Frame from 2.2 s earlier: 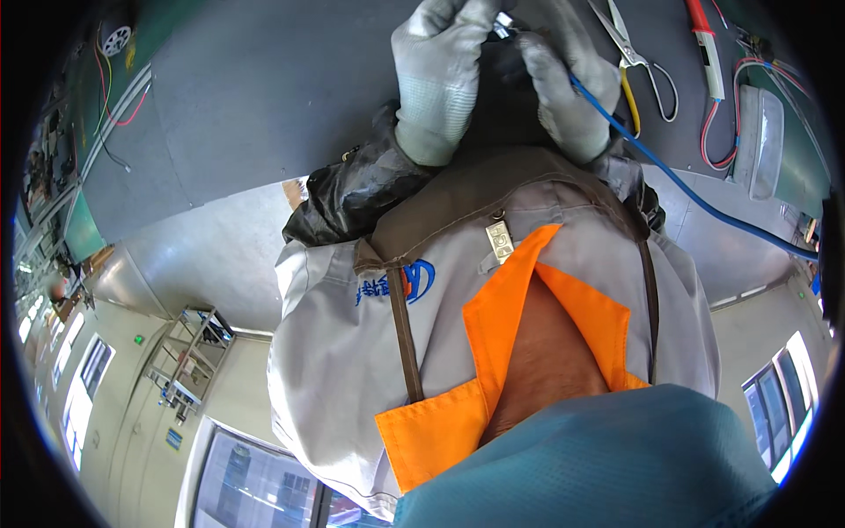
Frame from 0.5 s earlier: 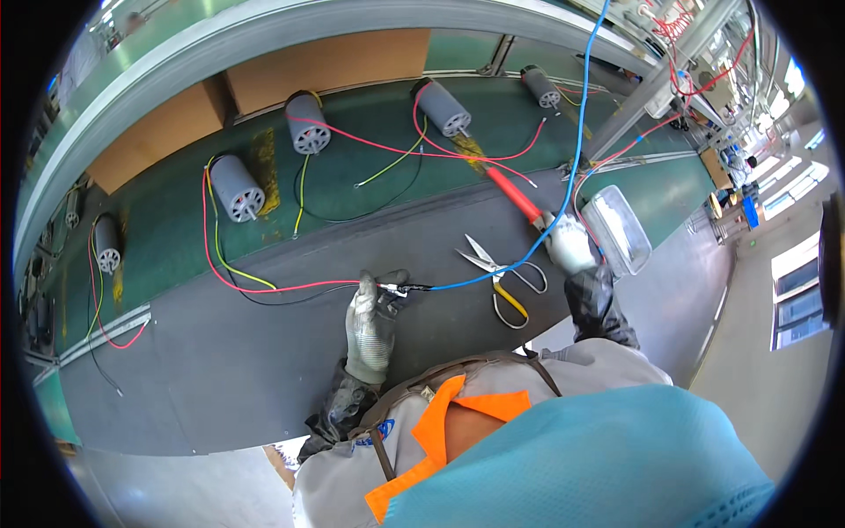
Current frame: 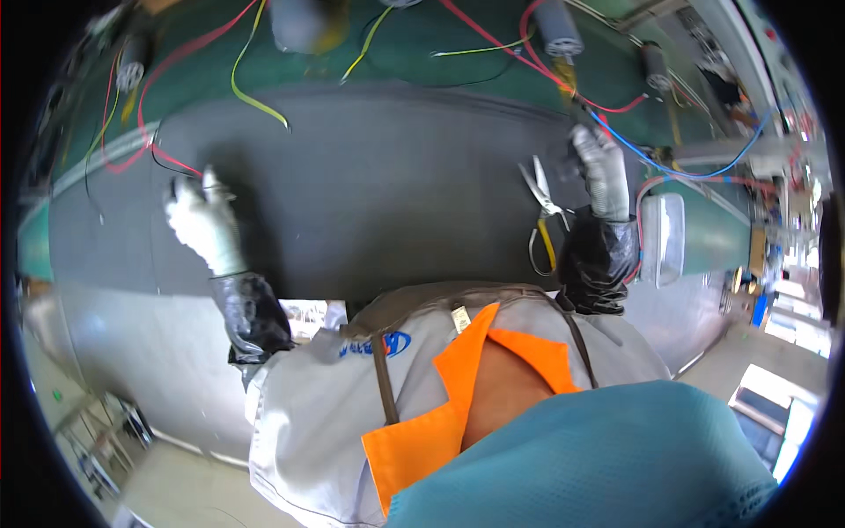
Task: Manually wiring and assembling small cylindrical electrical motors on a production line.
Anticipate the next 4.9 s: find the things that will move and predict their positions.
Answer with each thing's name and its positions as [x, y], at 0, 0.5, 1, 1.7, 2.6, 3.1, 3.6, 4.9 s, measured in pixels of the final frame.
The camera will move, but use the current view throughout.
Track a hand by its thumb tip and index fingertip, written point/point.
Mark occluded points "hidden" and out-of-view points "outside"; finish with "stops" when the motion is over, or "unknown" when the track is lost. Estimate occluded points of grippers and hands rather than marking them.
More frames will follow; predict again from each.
red and black motor leads: [152, 139] [147, 167] stops
gray cylindrical motor with wires: [401, 3] [403, 3] [364, 83] [413, 218] [430, 217] [422, 222] [403, 230] [409, 233]
left hand: [213, 170]/[195, 181] [361, 81]/[348, 53] [410, 139]/[420, 120] [315, 151]/[329, 160] [422, 159]/[395, 161] [408, 186]/[396, 181] [363, 179]/[378, 186] [382, 161]/[386, 159]
right hand: [568, 138]/[557, 126] outside [413, 119]/[407, 70] [421, 227]/[403, 211] [580, 201]/[591, 181] [644, 199]/[647, 191] [644, 198]/[639, 180] [428, 222]/[406, 207]

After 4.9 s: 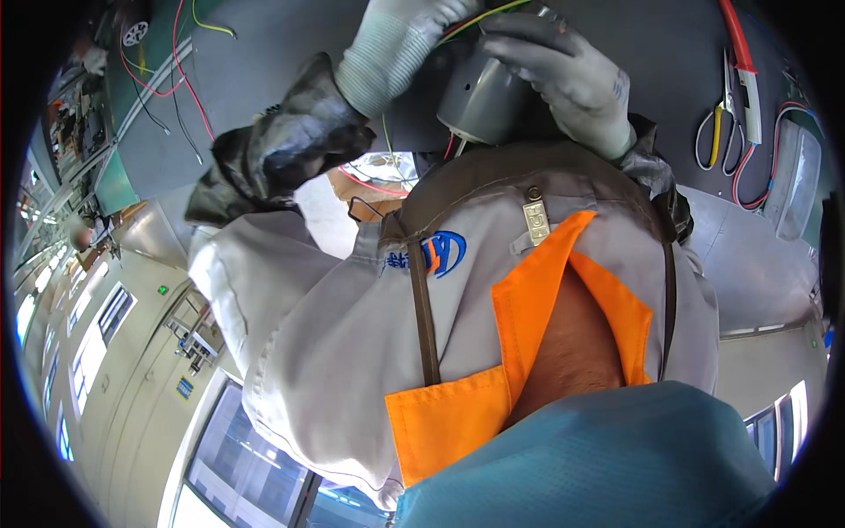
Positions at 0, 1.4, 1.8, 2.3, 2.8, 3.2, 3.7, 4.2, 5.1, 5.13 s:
scissors with yellow handle: [726, 106] [726, 106] [726, 106] [726, 106] [726, 106] [663, 96] [649, 66] [596, 40] [676, 68] [676, 68]
gray cylindrical motor with wires: [488, 84] [521, 83] [514, 88] [497, 83] [523, 84] [528, 87] [523, 90] [530, 71] hidden hidden
left hand: outside [511, 12]/outside [532, 29]/[533, 12] [495, 42]/[497, 21] outside/[589, 2] outside [301, 70]/[378, 75] [531, 134]/[482, 37] outside outside
right hand: [524, 68]/[489, 48] outside outside outside [691, 179]/[716, 152] [697, 127]/[661, 85] [629, 93]/[639, 70] [590, 65]/[581, 25] [769, 80]/[781, 76] unknown

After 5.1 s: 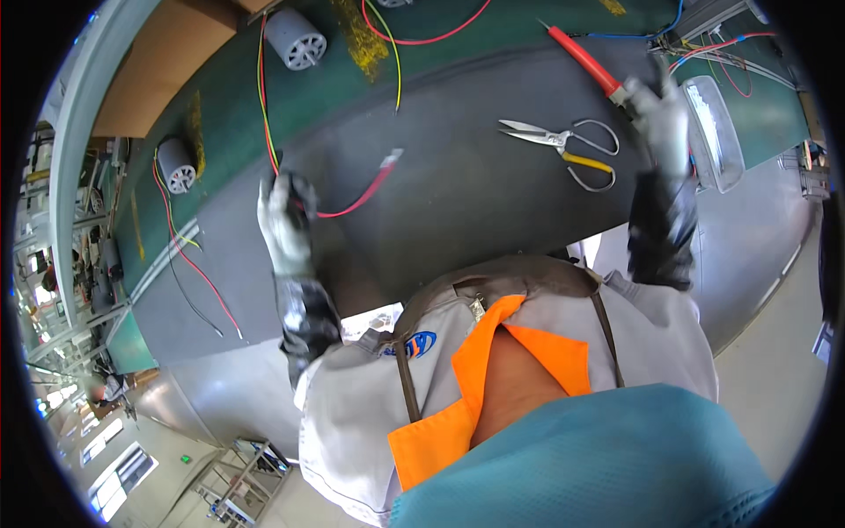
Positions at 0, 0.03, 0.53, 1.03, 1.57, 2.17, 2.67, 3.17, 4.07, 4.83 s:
blue test cable with clip: [581, 36] [581, 36] [457, 231] [441, 164] [436, 164] [438, 170] [423, 163] [441, 164] [426, 167] [566, 75]
red and white test probe: [601, 77] [601, 77] [601, 77] [601, 77] [601, 77] [601, 77] [601, 77] [431, 45] [590, 52] [620, 67]
gray cylindrical motor with wires: [393, 1] [393, 1] [393, 1] [393, 1] [393, 1] [393, 1] [393, 1] [393, 1] [393, 1] [304, 39]
left hand: [279, 176]/[286, 156] [288, 193]/[292, 172] [384, 256]/[403, 238] [399, 169]/[420, 152] [409, 185]/[417, 159] [416, 189]/[416, 169] [388, 173]/[402, 157] [398, 169]/[416, 160] [386, 166]/[413, 156] [243, 257]/[211, 274]
right hand: [630, 77]/[640, 60] [635, 65]/[640, 49] [467, 233]/[456, 232] [458, 179]/[442, 129] [456, 180]/[442, 130] [446, 183]/[437, 134] [520, 136]/[518, 78] [491, 51]/[478, 30] [614, 72]/[617, 61] [494, 126]/[496, 127]

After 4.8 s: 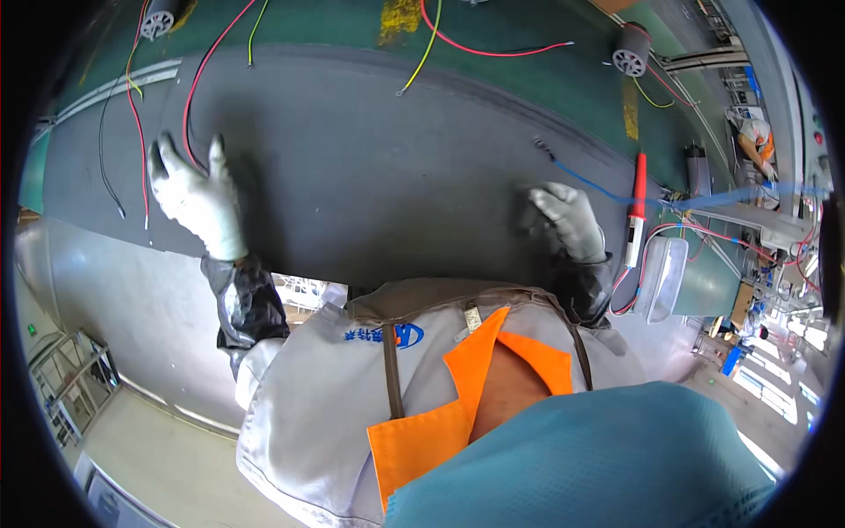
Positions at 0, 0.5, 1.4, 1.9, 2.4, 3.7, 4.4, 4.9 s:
gray cylindrical motor with wires: outside outside [435, 147] [413, 180] [343, 223] [366, 185] [470, 239] [479, 243]
left hand: [220, 133]/[173, 128] outside [387, 120]/[389, 89] [392, 256]/[391, 259] [296, 227]/[311, 233] [333, 112]/[321, 130] [419, 161]/[410, 155] [438, 179]/[427, 166]
right hand: [538, 185]/[532, 184] outside [435, 173]/[438, 143] [406, 193]/[415, 121] [367, 179]/[383, 129] [284, 372]/[261, 352] [655, 260]/[658, 254] [657, 255]/[659, 249]

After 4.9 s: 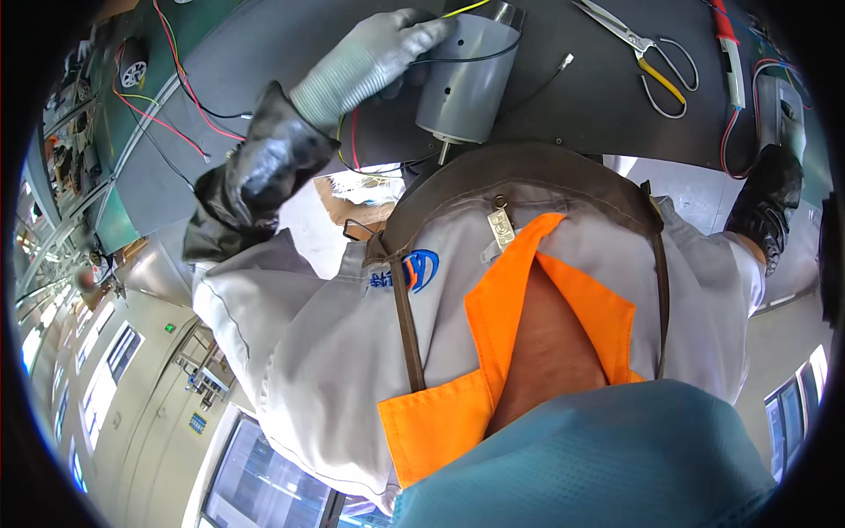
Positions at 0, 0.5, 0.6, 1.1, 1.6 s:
left hand: [431, 29]/[430, 23] [387, 23]/[404, 28] [396, 25]/[404, 35] [421, 44]/[419, 61] [376, 24]/[392, 53]
right hand: [774, 114]/[775, 107] [771, 113]/[778, 80] [688, 81]/[675, 45] [495, 74]/[472, 55] [487, 50]/[478, 37]

